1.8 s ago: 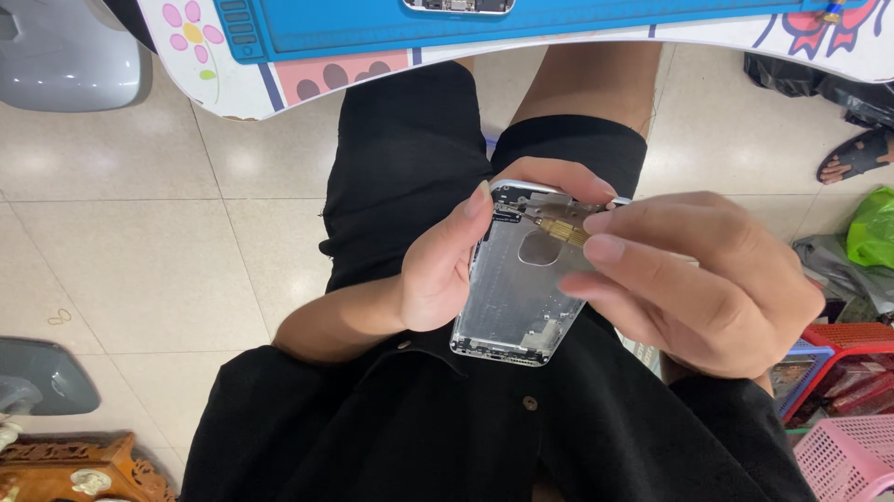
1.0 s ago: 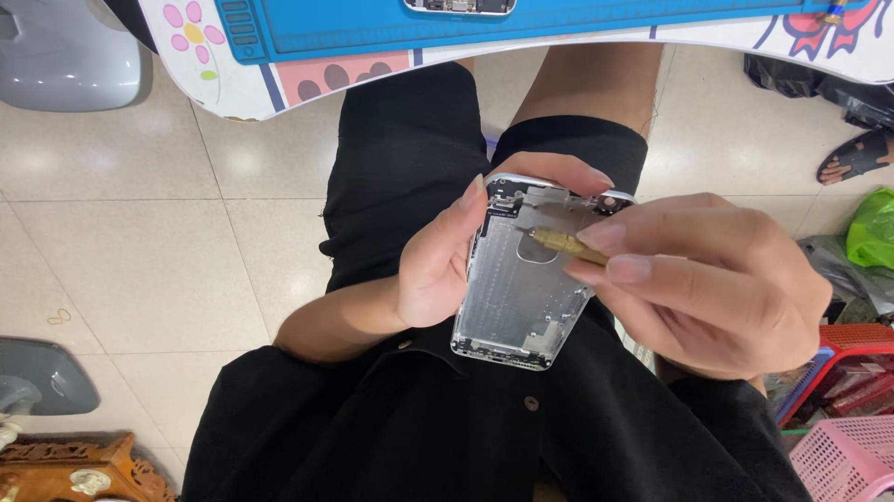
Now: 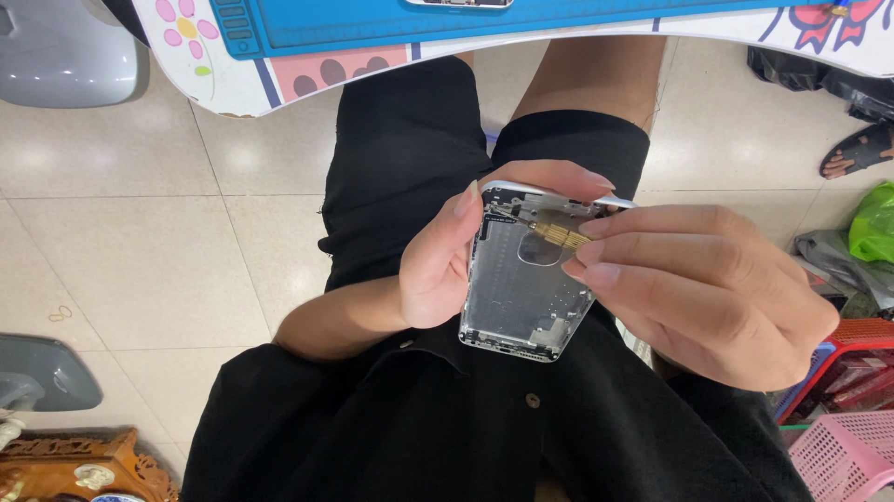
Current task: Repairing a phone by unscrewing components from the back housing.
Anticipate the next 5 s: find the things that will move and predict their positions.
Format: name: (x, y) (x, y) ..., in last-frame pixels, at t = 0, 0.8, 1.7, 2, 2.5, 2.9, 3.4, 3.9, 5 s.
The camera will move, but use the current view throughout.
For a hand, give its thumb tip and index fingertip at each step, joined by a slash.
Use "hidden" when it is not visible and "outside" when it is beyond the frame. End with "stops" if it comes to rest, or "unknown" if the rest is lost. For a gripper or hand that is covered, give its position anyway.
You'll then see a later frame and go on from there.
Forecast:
brass precision screwdriver: (573, 240) (572, 239) (561, 222) (597, 243) (607, 246) (585, 229) (594, 236) (587, 234) (579, 216)
left hand: (473, 184)/(573, 186) (473, 185)/(577, 191) (482, 168)/(576, 194) (479, 166)/(571, 193) (483, 163)/(572, 193) (483, 167)/(575, 191) (489, 181)/(596, 183) (488, 183)/(591, 185) (477, 180)/(587, 181)
right hand: (561, 271)/(603, 255) (563, 272)/(606, 261) (587, 246)/(585, 215) (592, 273)/(559, 235) (568, 285)/(582, 248) (595, 254)/(628, 238) (623, 289)/(643, 261) (609, 283)/(629, 265) (580, 255)/(598, 209)

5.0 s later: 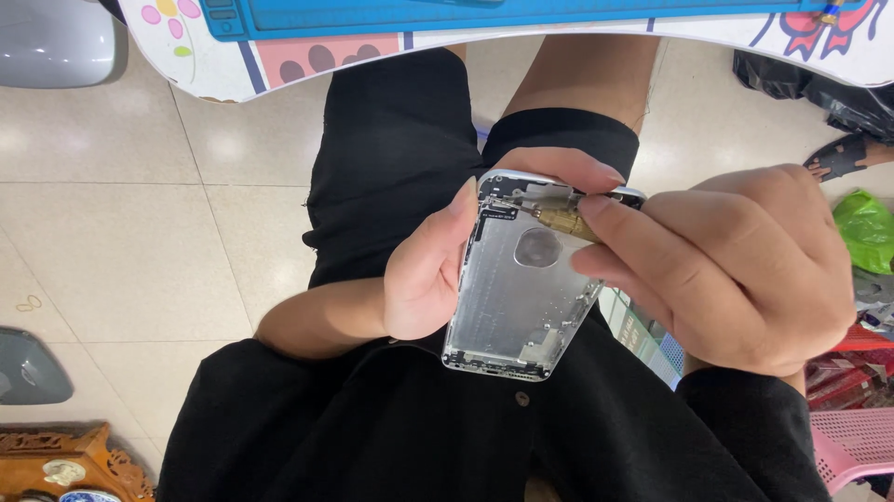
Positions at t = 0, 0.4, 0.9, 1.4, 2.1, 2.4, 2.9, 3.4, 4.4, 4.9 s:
silver phone back housing: (527, 276) (527, 274) (522, 273) (523, 271) (523, 269) (526, 270) (531, 255) (530, 239) (525, 222) (502, 166)
brass precision screwdriver: (571, 223) (561, 222) (564, 227) (558, 222) (561, 223) (573, 218) (661, 208) (549, 225) (625, 224) outside
black flex cable: (494, 213) (492, 212) (484, 212) (484, 208) (485, 212) (490, 213) (491, 196) (484, 176) (476, 152) (452, 102)
left hand: (468, 182)/(581, 186) (466, 181)/(577, 184) (455, 181)/(567, 184) (459, 176)/(567, 181) (460, 181)/(566, 181) (464, 184)/(575, 180) (466, 156)/(582, 154) (449, 140)/(570, 115) (439, 113)/(561, 83) (418, 68)/(514, 40)
right hand: (571, 263)/(592, 216) (570, 268)/(580, 215) (570, 267)/(588, 233) (562, 274)/(597, 246) (598, 303)/(620, 272) (594, 298)/(621, 271) (662, 257)/(755, 257) (583, 278)/(619, 265) (664, 238)/(673, 217) (712, 12)/outside

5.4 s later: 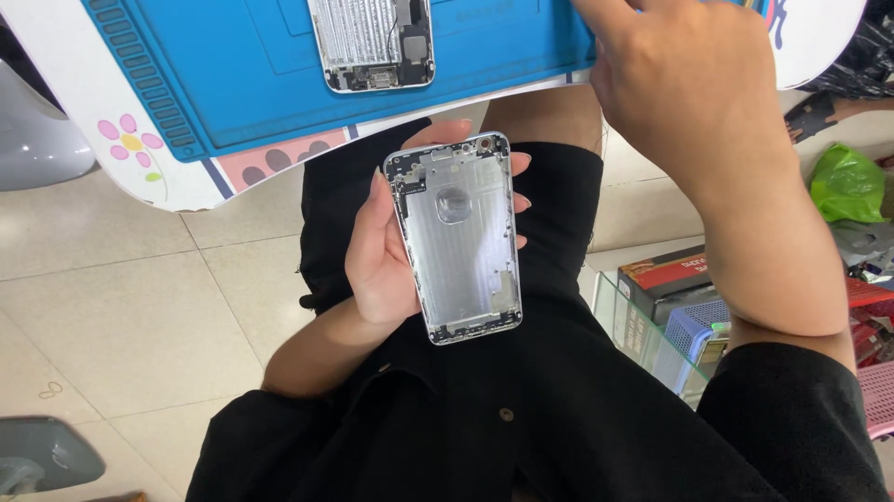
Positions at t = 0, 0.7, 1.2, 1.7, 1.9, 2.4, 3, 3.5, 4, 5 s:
silver phone back housing: (460, 238) (454, 255) (475, 253) (485, 254) (485, 254) (487, 254) (487, 254) (488, 255) (484, 253) (474, 242)
brass precision screwdriver: (616, 34) (620, 24) (476, 277) (490, 264) (490, 264) (491, 265) (491, 265) (492, 262) (490, 261) (461, 252)
black flex cable: (409, 190) (403, 199) (424, 208) (434, 214) (434, 213) (437, 214) (437, 213) (438, 214) (434, 212) (424, 199)
left hand: (374, 168)/(460, 131) (367, 178)/(457, 132) (383, 179)/(493, 138) (394, 188)/(508, 146) (394, 189)/(507, 147) (395, 189)/(509, 148) (396, 190)/(509, 149) (394, 191)/(510, 147) (391, 188)/(506, 151) (380, 177)/(488, 140)
right hand: (626, 40)/outside (636, 61)/(651, 35) (500, 284)/(485, 272) (515, 270)/(505, 251) (512, 272)/(504, 253) (520, 271)/(506, 252) (517, 273)/(505, 251) (518, 272)/(506, 251) (518, 270)/(503, 247) (497, 276)/(469, 255)

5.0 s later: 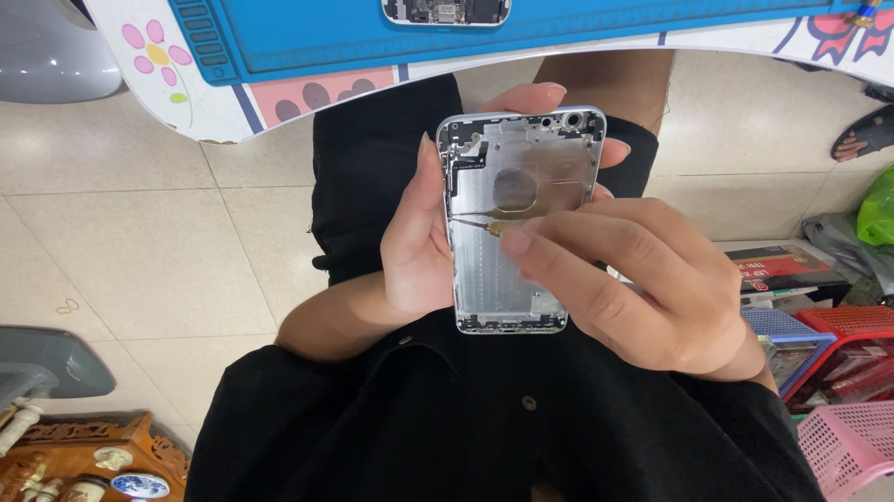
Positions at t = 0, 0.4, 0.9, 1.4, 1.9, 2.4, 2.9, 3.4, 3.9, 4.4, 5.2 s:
silver phone back housing: (515, 219) (517, 221) (509, 218) (512, 219) (518, 223) (517, 219) (515, 207) (499, 190) (511, 165) (519, 160) (519, 176)
brass precision screwdriver: (503, 229) (509, 229) (555, 228) (510, 224) (544, 227) (554, 217) (524, 227) (702, 98) outside (750, 2) (760, 25)
black flex cable: (465, 163) (468, 165) (459, 162) (463, 163) (464, 165) (474, 163) (472, 153) (452, 132) (464, 111) (474, 107) (480, 121)
left hand: (419, 131)/(548, 101) (418, 134)/(556, 95) (413, 133)/(549, 90) (416, 131)/(548, 99) (421, 130)/(561, 91) (466, 169)/(558, 85) (424, 124)/(546, 79) (409, 115)/(509, 64) (428, 95)/(515, 51) (442, 88)/(530, 47) (437, 95)/(536, 60)
right hand: (538, 260)/(514, 233) (547, 251)/(520, 225) (531, 251)/(521, 228) (541, 262)/(527, 232) (564, 261)/(576, 242) (566, 229)/(586, 221) (540, 251)/(549, 231) (701, 111)/(736, 97) (752, 16)/outside (731, 19)/outside (734, 44)/outside

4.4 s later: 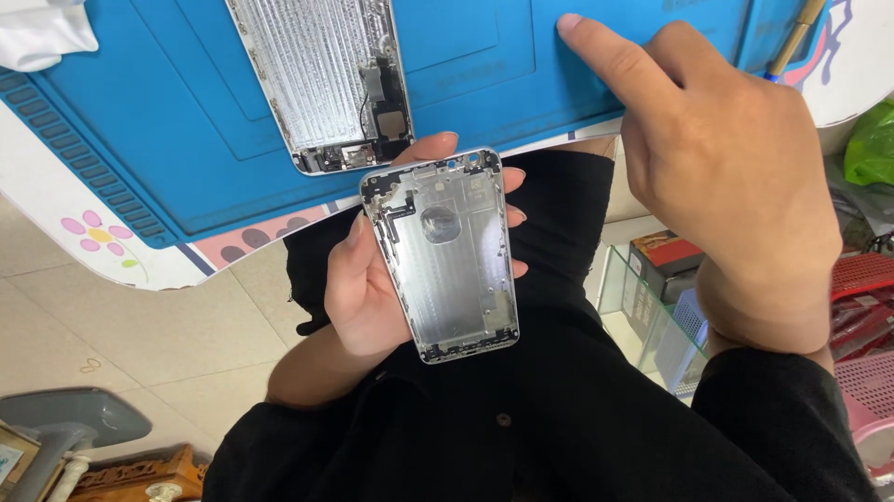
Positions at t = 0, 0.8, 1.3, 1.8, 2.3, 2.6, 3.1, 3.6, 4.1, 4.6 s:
silver phone back housing: (448, 255) (449, 274) (464, 334) (462, 353) (454, 349) (451, 324) (439, 306) (427, 297) (432, 287) (446, 297)
brass precision screwdriver: (652, 79) (661, 106) (482, 306) (465, 314) (528, 329) (511, 311) (522, 277) (628, 46) (647, 97) (439, 290)
black flex cable: (397, 212) (404, 227) (441, 285) (437, 313) (484, 335) (473, 313) (475, 286) (577, 49) (552, 72) (552, 72)
left hand: (357, 211)/(449, 135) (352, 221)/(451, 156) (415, 254)/(495, 215) (412, 273)/(503, 249) (393, 269)/(491, 257) (386, 250)/(478, 231) (367, 241)/(461, 191) (345, 233)/(442, 179) (337, 227)/(444, 162) (361, 228)/(467, 163)
right hand: (636, 95)/(578, 22) (643, 117)/(651, 62) (459, 282)/(451, 271) (458, 305)/(466, 301) (509, 320)/(512, 321) (501, 304)/(503, 298) (510, 271)/(511, 265) (612, 51)/(623, 65) (606, 97)/(618, 77) (424, 284)/(404, 261)

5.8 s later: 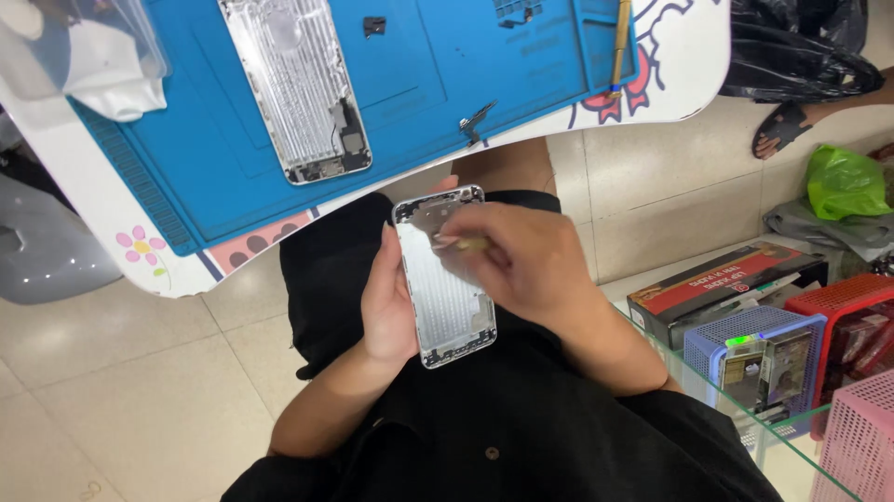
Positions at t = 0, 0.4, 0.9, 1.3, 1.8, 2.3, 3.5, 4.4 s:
silver phone back housing: (447, 279) (445, 274) (445, 267) (446, 266) (452, 266) (457, 263) (294, 251) (229, 212)
brass precision screwdriver: (472, 244) (563, 89) (548, 220) (464, 273) (446, 269) (453, 258) (530, 247) (545, 233)
tiny metal button piece: hidden hidden hidden hidden hidden (425, 239) (485, 260) (510, 266)
left hand: (385, 224)/(452, 184) (377, 221)/(448, 177) (376, 221)/(445, 172) (376, 226)/(439, 165) (384, 222)/(449, 166) (388, 216)/(455, 165) (263, 217)/(264, 190) (237, 225)/(201, 199)
right hand: (461, 239)/(459, 216) (540, 87)/(545, 79) (507, 204)/(509, 185) (438, 272)/(436, 240) (431, 269)/(433, 240) (443, 258)/(442, 232) (492, 256)/(497, 247) (520, 262)/(520, 257)

